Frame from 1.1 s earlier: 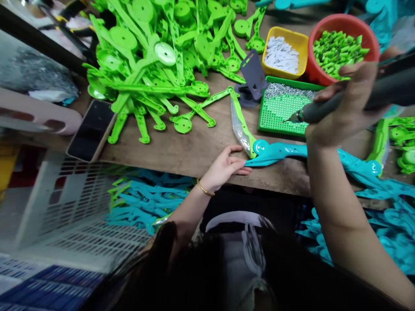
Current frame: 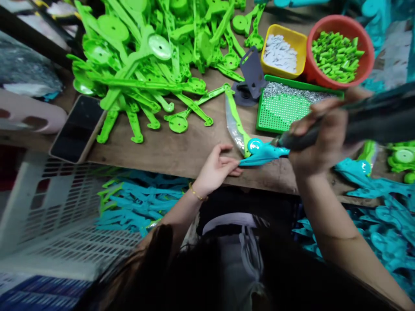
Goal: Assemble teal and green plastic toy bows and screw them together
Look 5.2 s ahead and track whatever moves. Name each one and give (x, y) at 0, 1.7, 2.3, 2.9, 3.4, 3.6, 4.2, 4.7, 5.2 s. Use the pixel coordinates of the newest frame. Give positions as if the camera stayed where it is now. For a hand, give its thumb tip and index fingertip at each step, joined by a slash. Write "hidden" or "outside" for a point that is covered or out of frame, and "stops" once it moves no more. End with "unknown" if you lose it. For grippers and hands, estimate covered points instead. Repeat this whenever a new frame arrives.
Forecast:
teal and green toy bow: (288, 152) (269, 155) (297, 156) (293, 150) (297, 153) (303, 153) (308, 152) (306, 153) (296, 150)
dark grey electric screwdriver: (360, 121) (366, 126) (381, 86) (398, 131) (396, 100) (395, 90) (408, 103) (394, 126) (406, 96)
left hand: (242, 163)/(232, 151) (269, 164)/(259, 149) (282, 158)/(277, 151) (281, 153)/(278, 145) (281, 152)/(277, 145) (280, 152)/(277, 144) (281, 152)/(277, 144) (281, 152)/(277, 144) (287, 155)/(285, 137)
right hand: (343, 99)/(361, 85) (304, 127)/(324, 103) (331, 86)/(324, 85) (343, 127)/(367, 110) unknown

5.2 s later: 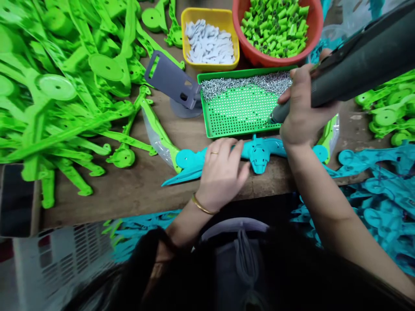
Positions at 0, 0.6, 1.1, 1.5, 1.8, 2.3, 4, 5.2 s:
teal and green toy bow: (258, 154) (261, 154) (261, 155) (261, 153) (262, 154) (261, 154) (248, 159) (230, 154)
dark grey electric screwdriver: (350, 71) (363, 78) (355, 67) (350, 61) (345, 54) (342, 63) (348, 46) (379, 46)
left hand: (250, 163)/(243, 142) (266, 177)/(258, 142) (263, 171)/(258, 141) (264, 170)/(258, 141) (264, 174)/(258, 141) (265, 175)/(258, 141) (254, 177)/(245, 146) (278, 161)/(270, 140)
right hand: (308, 66)/(305, 69) (316, 75)/(334, 50) unknown

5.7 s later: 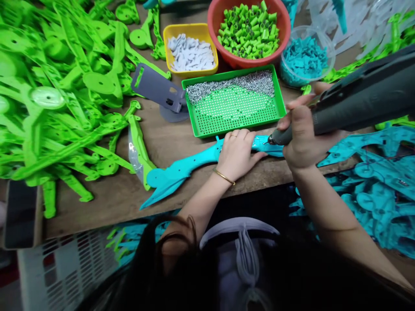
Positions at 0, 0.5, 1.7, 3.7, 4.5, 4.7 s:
dark grey electric screwdriver: (353, 99) (349, 78) (379, 98) outside hidden hidden
left hand: (265, 153)/(256, 137) (265, 152)/(256, 138) (266, 154)/(256, 138) (281, 158)/(282, 129) stops
right hand: (292, 113)/(307, 91) (282, 77)/(281, 83) (330, 93)/(339, 90) (366, 129)/(395, 110) unknown

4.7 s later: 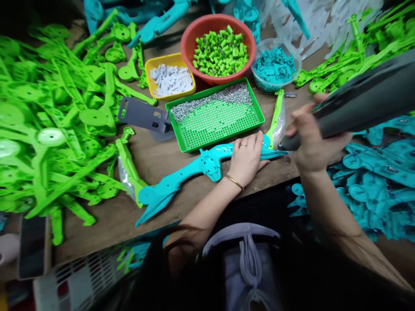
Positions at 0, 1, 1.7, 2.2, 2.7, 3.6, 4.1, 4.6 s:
teal and green toy bow: (210, 163) (204, 167) (201, 166) (202, 168) (202, 169) (198, 171) (196, 176) (196, 176)
dark grey electric screwdriver: hidden (275, 61) (283, 47) (287, 40) (271, 47) (322, 83) (305, 37) hidden
left hand: (267, 160)/(260, 132) (260, 161)/(253, 136) (260, 159)/(253, 134) (266, 166)/(264, 142) (265, 165)/(265, 143) (264, 170)/(262, 147) (263, 177)/(263, 154) (262, 177)/(263, 154)

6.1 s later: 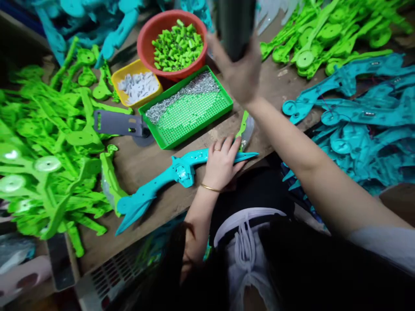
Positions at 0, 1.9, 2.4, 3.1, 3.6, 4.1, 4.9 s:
teal and green toy bow: (182, 169) (132, 157) (130, 147) hidden (118, 121) (167, 128) (180, 106)
left hand: (243, 160)/(239, 139) (39, 269)/(1, 241) (114, 242)/(113, 229) unknown

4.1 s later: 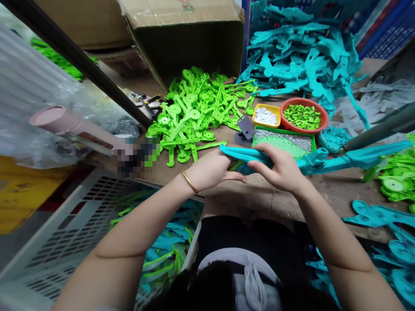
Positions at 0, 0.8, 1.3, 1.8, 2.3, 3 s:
teal and green toy bow: (314, 162) (320, 155) (263, 156) (231, 156) (236, 144) (246, 147)
left hand: (246, 182)/(246, 156) (235, 159)/(225, 157) (183, 147)/(181, 141) (290, 148)/(281, 144) (295, 174)/(293, 146) (293, 174)/(294, 166)
right hand: (249, 164)/(250, 152) (248, 161)/(252, 137) (330, 153)/(331, 157) (303, 168)/(296, 158) (312, 174)/(299, 171) (321, 198)/(344, 173)

